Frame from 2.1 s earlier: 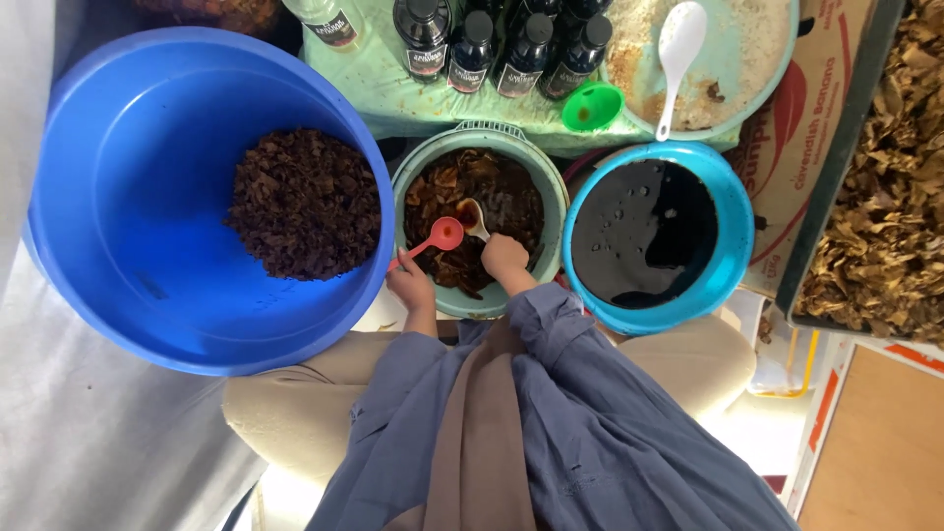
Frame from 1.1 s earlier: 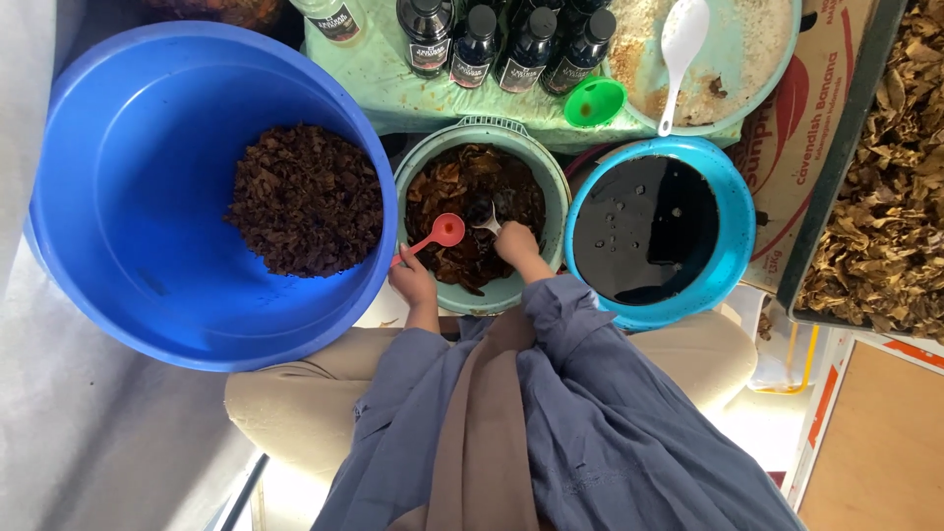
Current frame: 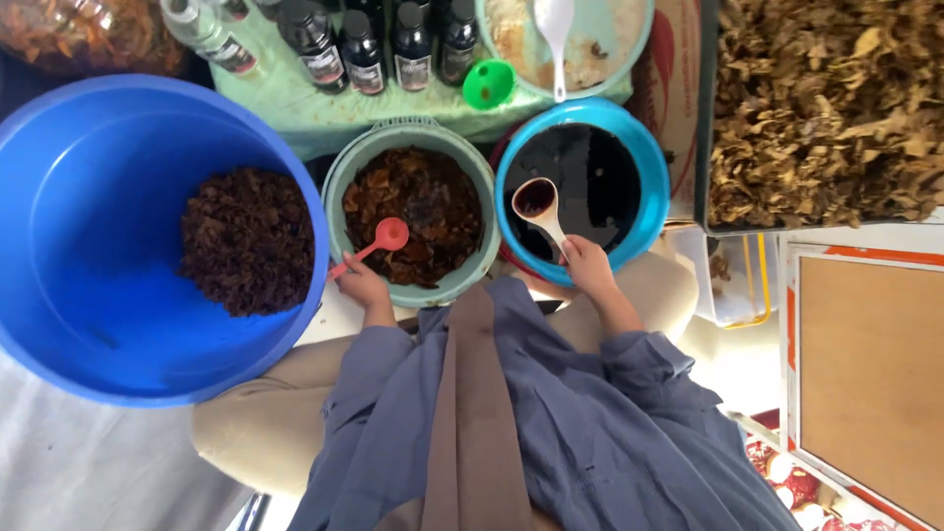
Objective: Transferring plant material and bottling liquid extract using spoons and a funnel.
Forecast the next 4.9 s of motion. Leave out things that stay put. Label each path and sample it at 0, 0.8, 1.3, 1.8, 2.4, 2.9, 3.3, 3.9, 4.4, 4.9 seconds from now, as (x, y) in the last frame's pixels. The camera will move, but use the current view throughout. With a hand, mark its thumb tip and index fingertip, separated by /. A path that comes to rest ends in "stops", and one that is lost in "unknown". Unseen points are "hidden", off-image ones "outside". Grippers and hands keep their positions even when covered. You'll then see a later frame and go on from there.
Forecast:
white plastic ladle: (541, 209) (444, 221) (437, 218) (436, 216) (433, 209) (485, 223) (564, 203) (452, 215) (440, 216) (434, 214)
right hand: (566, 243)/(556, 244) (463, 243)/(463, 236) (448, 241)/(452, 238) (448, 238)/(451, 236) (456, 234)/(455, 231) (514, 259)/(508, 251) (578, 248)/(572, 238) (475, 249)/(468, 236) (445, 243)/(451, 240) (449, 240)/(452, 228)

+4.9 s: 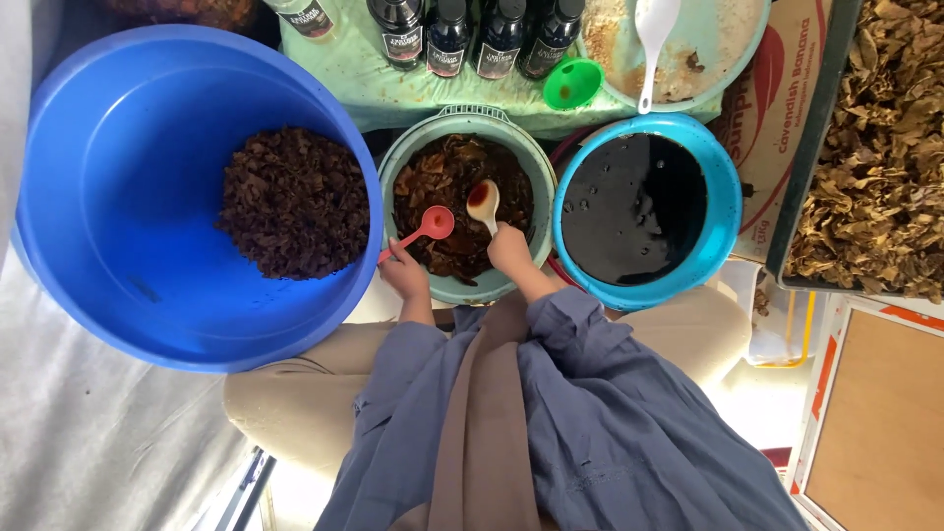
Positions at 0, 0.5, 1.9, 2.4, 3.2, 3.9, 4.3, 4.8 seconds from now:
white plastic ladle: (485, 207) (486, 206) (571, 191) (488, 204) (490, 204) (479, 203) (566, 217) (674, 220)
left hand: (394, 240)/(392, 244) (396, 240)/(392, 244) (388, 242)/(378, 242) (396, 243)/(387, 245) (395, 241)/(390, 243) (392, 240)/(383, 241) (385, 239)/(376, 240) (386, 241)/(373, 241)
right hand: (498, 236)/(502, 223) (499, 226)/(500, 224) (588, 255)/(587, 216) (489, 235)/(494, 226) (496, 228)/(498, 222) (506, 242)/(498, 231) (582, 261)/(578, 245) (650, 275)/(670, 248)

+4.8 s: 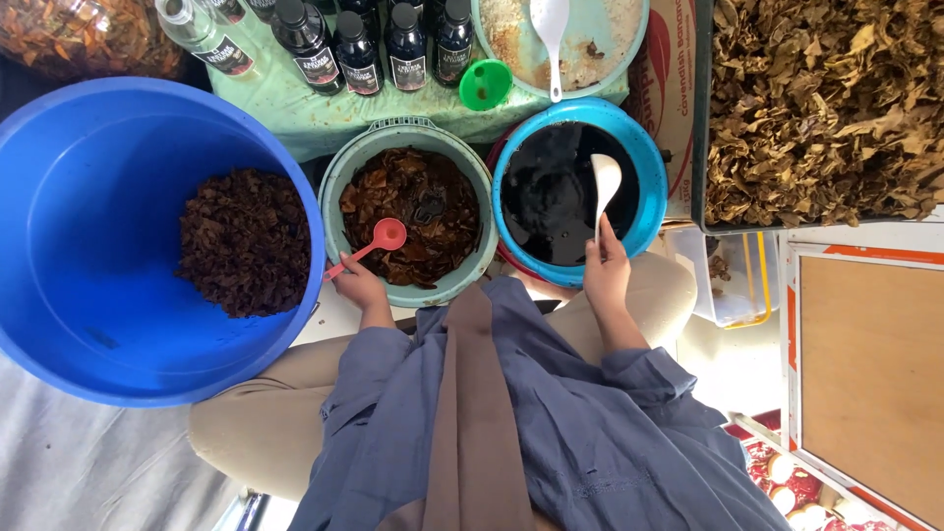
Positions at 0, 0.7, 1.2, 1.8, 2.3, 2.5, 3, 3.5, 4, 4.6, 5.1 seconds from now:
white plastic ladle: (605, 189) (437, 215) (440, 207) (435, 212) (433, 209) (441, 211) (543, 207) (579, 188) (441, 221) (441, 210) (442, 209)
left hand: (341, 251)/(330, 254) (350, 258)/(341, 259) (350, 255)/(346, 259) (351, 255)/(350, 258) (349, 256)/(344, 260) (349, 255)/(336, 257) (345, 254)/(334, 257) (343, 254)/(333, 258) (348, 260)/(340, 263) (353, 257)/(344, 260) (353, 257)/(347, 259)
right hand: (592, 244)/(605, 215) (451, 234)/(451, 230) (450, 231)/(453, 225) (443, 236)/(446, 226) (457, 241)/(454, 232) (468, 245)/(462, 233) (557, 250)/(557, 232) (577, 245)/(580, 215) (453, 241)/(454, 235) (445, 237)/(454, 225) (450, 234)/(453, 226)

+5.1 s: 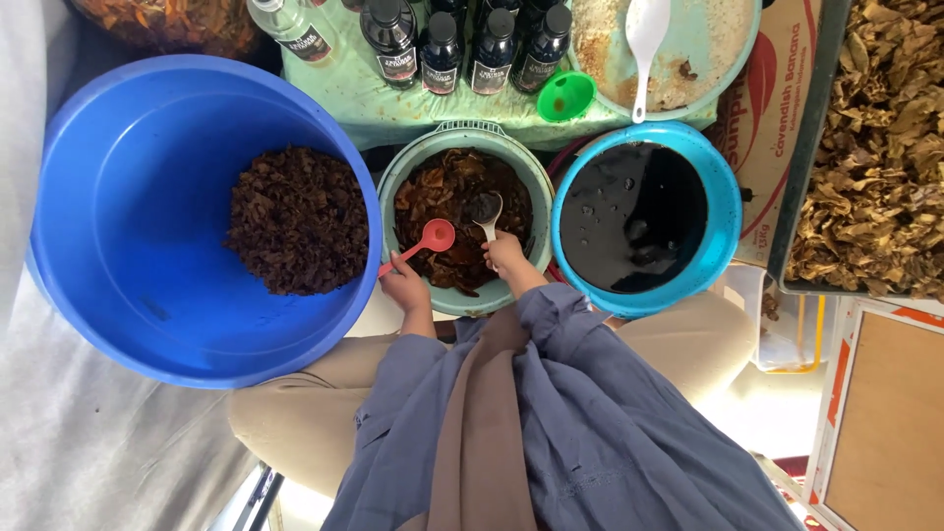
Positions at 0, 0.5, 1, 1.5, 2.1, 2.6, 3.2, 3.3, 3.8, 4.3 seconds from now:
white plastic ladle: (487, 215) (495, 225) (622, 233) (569, 210) (481, 219) (485, 220) (480, 215) (477, 217) (527, 235) (640, 225)
right hand: (492, 242)/(495, 233) (518, 268)/(513, 252) (622, 279)/(624, 258) (575, 271)/(585, 232) (483, 244)/(491, 232) (491, 244)/(496, 237) (493, 243)/(491, 234) (496, 249)/(494, 238) (551, 278)/(546, 260) (629, 276)/(638, 252)

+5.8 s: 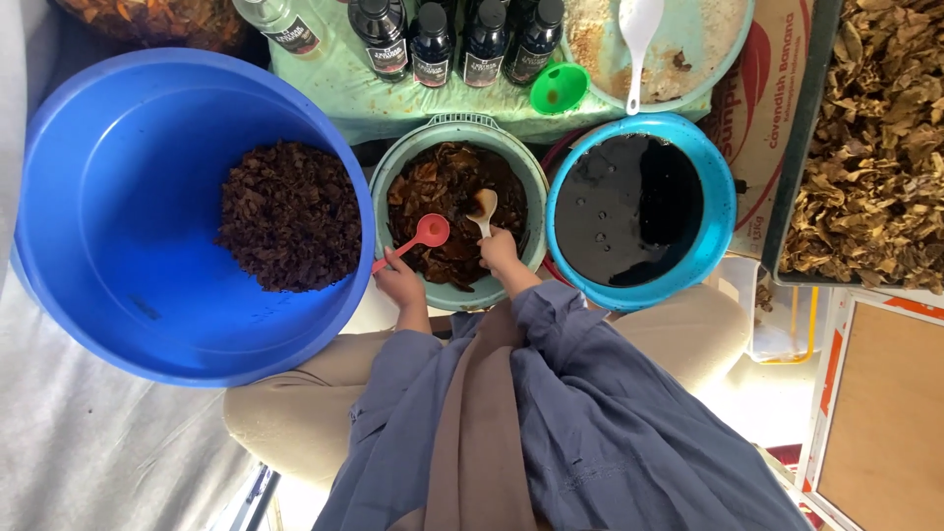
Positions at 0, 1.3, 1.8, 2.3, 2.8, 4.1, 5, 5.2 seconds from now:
white plastic ladle: (482, 211) (621, 219) (559, 191) (455, 197) (452, 193) (622, 220) (474, 210) (479, 213)
right hand: (487, 237)/(493, 227) (614, 267)/(622, 243) (567, 247)/(562, 231) (474, 219)/(473, 208) (472, 214)/(472, 206) (619, 270)/(625, 245) (479, 237)/(487, 222) (482, 233)/(487, 222)

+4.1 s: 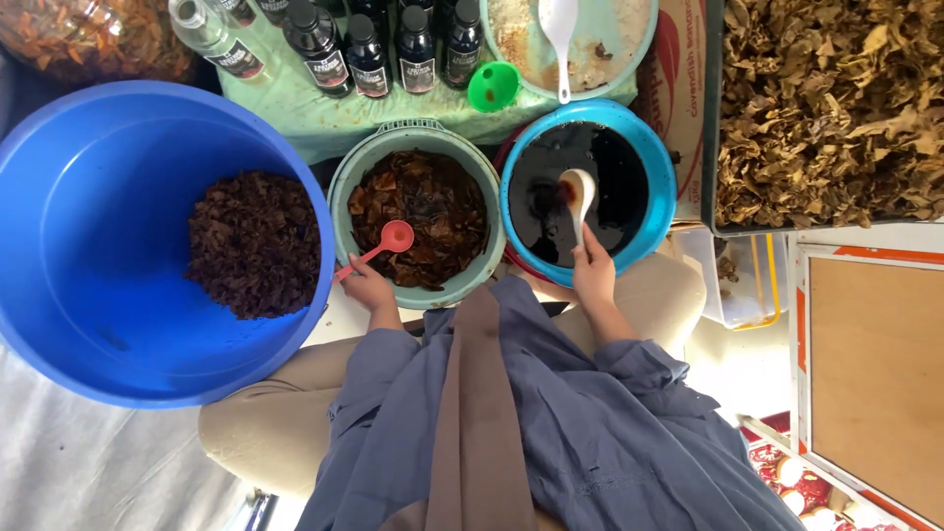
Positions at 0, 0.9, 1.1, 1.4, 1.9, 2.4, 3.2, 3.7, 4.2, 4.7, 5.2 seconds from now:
white plastic ladle: (577, 199) (442, 212) (447, 215) (445, 212) (469, 211) (567, 211) (447, 217) (446, 217) (447, 211) (471, 208) (584, 199)
left hand: (349, 255)/(336, 256) (357, 258)/(355, 263) (359, 258)/(353, 263) (359, 257)/(353, 262) (353, 255)/(341, 258) (349, 259)/(339, 260) (356, 264)/(351, 267) (357, 261)/(355, 264) (361, 260)/(354, 264) (356, 259)/(346, 259) (351, 259)/(338, 263)
right hand: (581, 247)/(584, 223) (449, 237)/(455, 222) (452, 233)/(457, 223) (461, 236)/(461, 230) (498, 247)/(492, 232) (571, 254)/(573, 235) (458, 238)/(462, 227) (450, 240)/(458, 231) (457, 236)/(459, 235) (496, 248)/(493, 240) (586, 252)/(586, 232)

